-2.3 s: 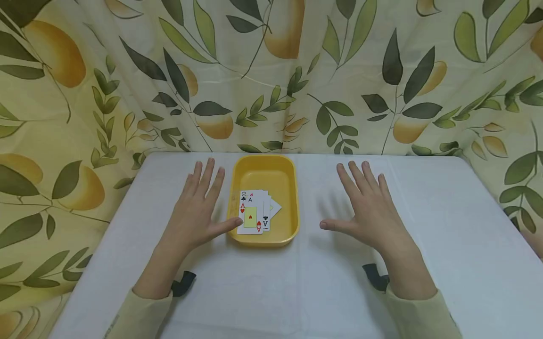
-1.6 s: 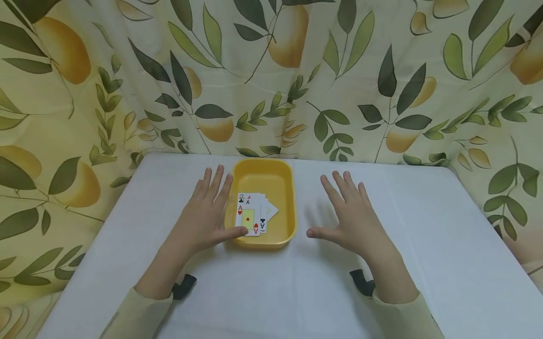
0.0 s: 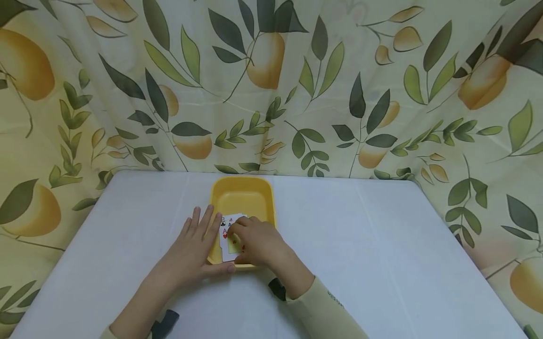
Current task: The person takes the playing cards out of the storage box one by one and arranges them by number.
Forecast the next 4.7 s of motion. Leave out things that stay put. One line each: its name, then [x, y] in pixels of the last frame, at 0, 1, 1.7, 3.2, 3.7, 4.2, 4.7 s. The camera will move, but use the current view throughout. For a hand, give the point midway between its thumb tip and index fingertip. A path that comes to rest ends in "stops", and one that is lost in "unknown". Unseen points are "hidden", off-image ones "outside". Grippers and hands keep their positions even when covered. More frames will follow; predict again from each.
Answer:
ace of hearts card: [235, 243] [242, 223] [290, 198] [286, 202] stops
right hand: [242, 249] [249, 222] [296, 196] [286, 195] [264, 211] [249, 233] [249, 246]

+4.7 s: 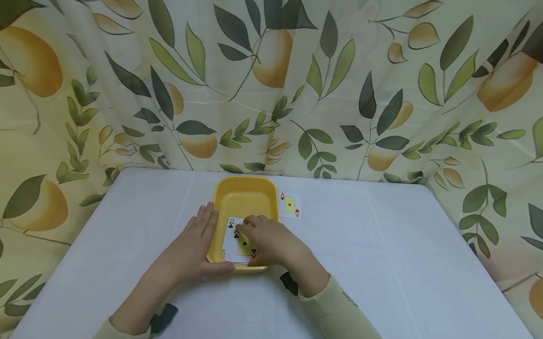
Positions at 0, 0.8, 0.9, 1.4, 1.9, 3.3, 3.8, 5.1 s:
ace of clubs card: [244, 244] [243, 241] [243, 240] [251, 222] [264, 209] [313, 200] [313, 207] [313, 207]
right hand: [252, 248] [250, 246] [250, 244] [258, 228] [272, 214] [320, 201] [317, 202] [245, 243]

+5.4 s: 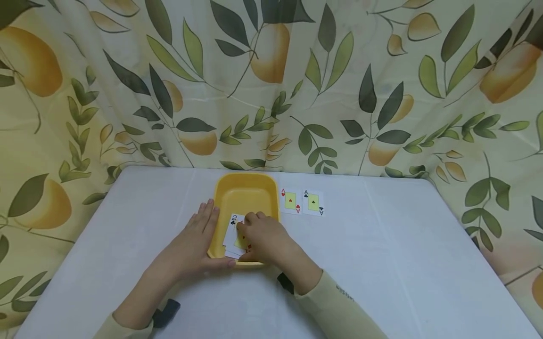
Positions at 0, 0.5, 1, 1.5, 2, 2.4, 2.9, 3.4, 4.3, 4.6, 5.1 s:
ace of diamonds card: [243, 236] [240, 239] [241, 238] [241, 238] [242, 238] [242, 239] [241, 237] [248, 218] [331, 188] [337, 191] [341, 197]
right hand: [248, 245] [246, 241] [246, 239] [246, 240] [246, 240] [245, 241] [245, 240] [256, 217] [338, 189] [344, 192] [349, 198]

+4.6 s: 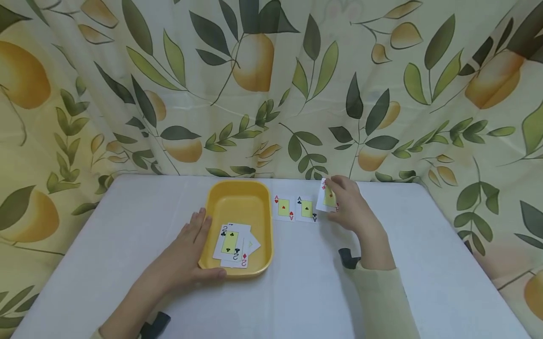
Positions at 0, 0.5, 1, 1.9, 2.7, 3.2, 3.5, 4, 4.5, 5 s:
ace of diamonds card: [329, 197] [333, 203] [334, 208] stops
two of clubs card: [231, 242] [231, 242] [231, 242] [231, 242] [222, 249] [226, 250] [230, 240] [243, 225] [246, 228] [259, 225]
right hand: [337, 197] [342, 204] [343, 207] [283, 206] [228, 251] [229, 246] [234, 232] [246, 219] [249, 219] [265, 214]

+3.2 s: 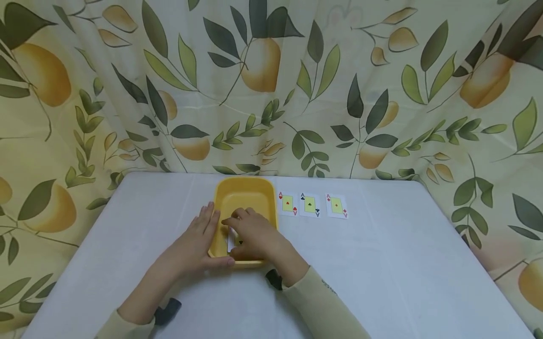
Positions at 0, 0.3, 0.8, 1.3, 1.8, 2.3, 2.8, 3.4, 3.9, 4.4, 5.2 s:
two of clubs card: [238, 236] [241, 227] [254, 213] [257, 214] [269, 211] [304, 201] [290, 222] [288, 228] stops
right hand: [236, 239] [241, 225] [253, 212] [256, 212] [271, 208] [302, 200] [291, 222] [288, 231] [288, 231] [290, 213] [248, 235]

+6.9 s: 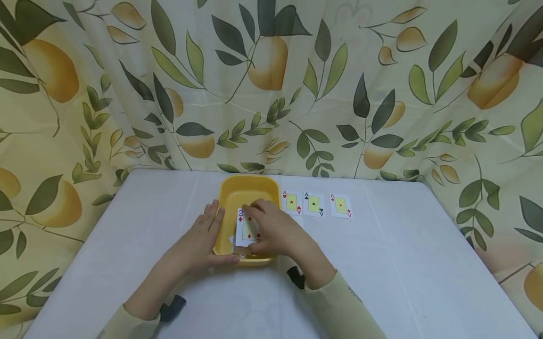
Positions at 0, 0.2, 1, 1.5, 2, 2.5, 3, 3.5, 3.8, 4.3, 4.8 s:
two of diamonds card: [249, 227] [256, 221] [310, 216] [323, 220] [322, 227] [322, 231] stops
right hand: [254, 228] [262, 222] [315, 217] [329, 218] [327, 228] [327, 233] [327, 233] [315, 225] [277, 228] [252, 239] [250, 242]

